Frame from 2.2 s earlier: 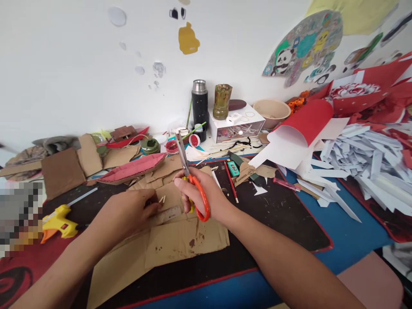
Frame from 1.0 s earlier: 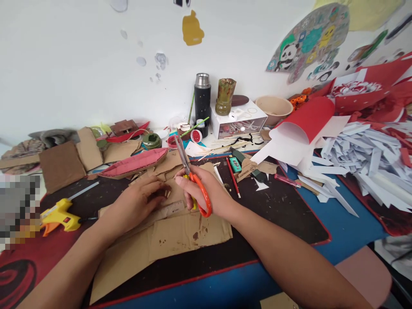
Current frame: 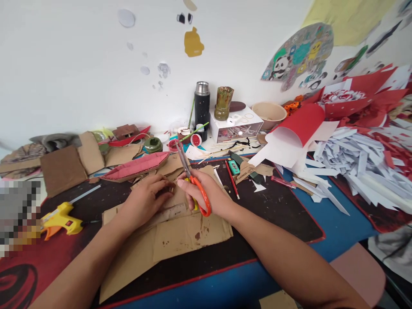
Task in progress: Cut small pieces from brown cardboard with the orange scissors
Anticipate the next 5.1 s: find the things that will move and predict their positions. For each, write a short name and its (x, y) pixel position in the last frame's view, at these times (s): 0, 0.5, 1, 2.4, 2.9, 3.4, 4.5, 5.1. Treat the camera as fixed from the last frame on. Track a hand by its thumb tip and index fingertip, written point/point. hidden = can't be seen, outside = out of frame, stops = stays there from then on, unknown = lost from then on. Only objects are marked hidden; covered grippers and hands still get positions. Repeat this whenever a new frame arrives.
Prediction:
right hand: (174, 183)/(179, 183) (173, 183)/(177, 183) (173, 185)/(176, 183) (170, 187)/(174, 187) stops

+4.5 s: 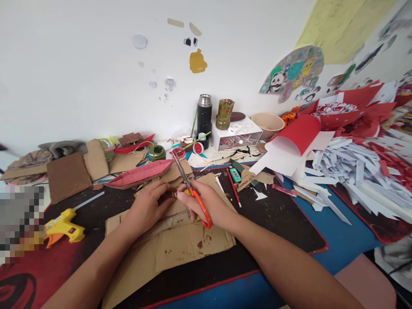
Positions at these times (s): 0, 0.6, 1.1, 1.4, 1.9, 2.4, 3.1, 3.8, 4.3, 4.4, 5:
orange-handled scissors: (191, 189) (190, 190) (189, 189) (189, 189) (189, 191) (190, 191) (192, 190) (191, 188) (191, 189) (192, 189) (195, 181)
left hand: (174, 195)/(176, 194) (175, 195)/(176, 193) (174, 194)/(175, 195) (173, 194)/(174, 195) (173, 195)/(175, 195) (172, 195)/(175, 192) (173, 195)/(176, 191) (173, 195)/(176, 190) (173, 195)/(177, 189) (173, 195)/(177, 189) (139, 176)/(140, 172)
right hand: (173, 197)/(177, 194) (173, 197)/(178, 196) (173, 197)/(178, 195) (172, 197)/(177, 196) (171, 199)/(177, 197) (172, 198)/(177, 197) (173, 197)/(179, 195) (174, 196)/(179, 194) (174, 196)/(179, 195) (173, 196)/(179, 195) (179, 188)/(184, 186)

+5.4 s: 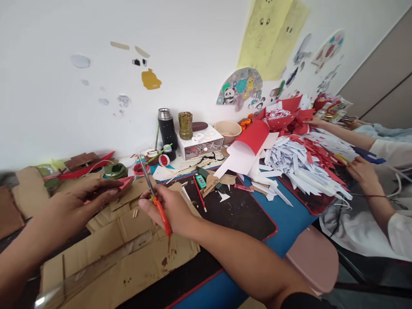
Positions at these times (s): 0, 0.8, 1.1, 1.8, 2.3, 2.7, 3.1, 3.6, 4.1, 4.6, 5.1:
orange-handled scissors: (154, 197) (140, 206) (140, 205) (136, 210) (153, 195) (161, 191) (161, 191) (161, 192) (162, 189) (159, 192) (159, 194)
thin wooden stick: hidden hidden hidden hidden (128, 171) (131, 193) (139, 201) (141, 205) (135, 199) (137, 202) (135, 203)
left hand: (120, 189)/(123, 186) (179, 168)/(176, 170) (175, 173)/(171, 174) (180, 158)/(177, 160) (133, 179)/(130, 177) (128, 203)/(125, 203) (136, 207)/(135, 207) (136, 209)/(138, 212) (125, 206)/(127, 208) (129, 208)/(130, 210) (127, 203)/(130, 206)
right hand: (136, 207)/(142, 200) (126, 217)/(134, 207) (127, 216)/(135, 206) (128, 221)/(130, 209) (136, 206)/(140, 197) (138, 198)/(147, 196) (140, 197)/(148, 196) (138, 200)/(150, 200) (141, 197)/(149, 195) (137, 203)/(149, 200) (136, 203)/(147, 201)

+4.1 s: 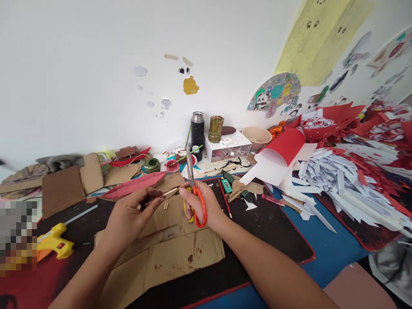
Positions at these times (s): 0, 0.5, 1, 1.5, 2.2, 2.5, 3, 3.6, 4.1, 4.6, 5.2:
orange-handled scissors: (192, 187) (190, 190) (191, 191) (189, 191) (186, 192) (186, 193) (191, 191) (189, 192) (187, 194) (187, 194) (182, 196)
thin wooden stick: (170, 192) (171, 196) (170, 196) (171, 196) (166, 200) (162, 201) (164, 198) (171, 199) (172, 211) (172, 212) (171, 216)
left hand: (162, 197)/(162, 199) (165, 199)/(164, 201) (164, 194)/(164, 198) (163, 196)/(163, 198) (160, 192)/(156, 200) (155, 189)/(156, 197) (153, 188)/(156, 191) (165, 204)/(164, 206) (170, 211)/(174, 214) (171, 211)/(173, 216) (173, 217)/(177, 222)
right hand: (176, 191)/(180, 191) (172, 196)/(180, 195) (172, 196)/(179, 196) (172, 196)/(181, 197) (169, 202)/(176, 200) (169, 202)/(176, 201) (173, 195)/(180, 196) (171, 198)/(177, 197) (171, 201)/(178, 199) (171, 201)/(178, 200) (169, 206)/(172, 204)

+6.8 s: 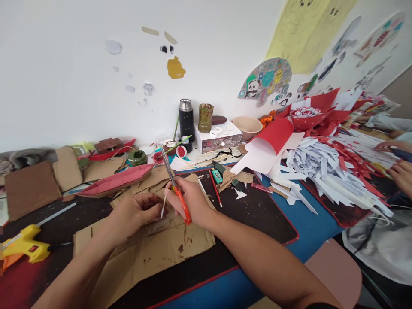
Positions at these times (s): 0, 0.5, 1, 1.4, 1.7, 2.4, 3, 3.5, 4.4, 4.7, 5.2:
left hand: (167, 207)/(164, 214) (168, 207)/(165, 212) (165, 209)/(167, 214) (166, 210)/(167, 215) (167, 206)/(170, 210) (167, 200)/(176, 196) (168, 204)/(165, 214) (164, 201)/(171, 192) (166, 200)/(175, 197) (169, 200)/(175, 203) (172, 200)/(176, 208)

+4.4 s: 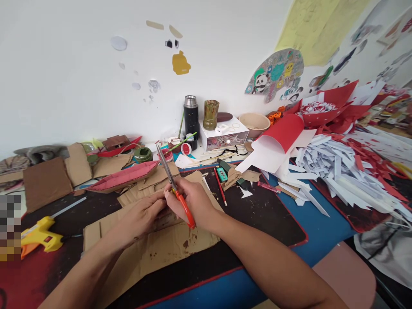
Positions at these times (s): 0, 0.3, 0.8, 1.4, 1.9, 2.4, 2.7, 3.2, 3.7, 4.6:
orange-handled scissors: (175, 187) (174, 187) (174, 187) (178, 183) (176, 185) (181, 182) (183, 180) (182, 181) (176, 187) (174, 188)
thin wooden stick: hidden hidden hidden hidden hidden (171, 197) (169, 198) (160, 187) (156, 190) (153, 189)
left hand: (170, 197)/(179, 195) (173, 197)/(180, 200) (177, 197)/(180, 205) (170, 197)/(179, 198) (178, 200)/(177, 209) (174, 194)/(176, 200) (173, 198)/(168, 204) (156, 179)/(151, 188) (147, 182)/(147, 192) (104, 201)/(106, 201)
right hand: (164, 197)/(162, 194) (164, 197)/(162, 193) (164, 197)/(162, 193) (165, 194)/(165, 189) (165, 197)/(164, 192) (164, 192)/(168, 188) (162, 187)/(172, 185) (164, 190)/(171, 187) (160, 196)/(166, 193) (158, 199)/(167, 196)

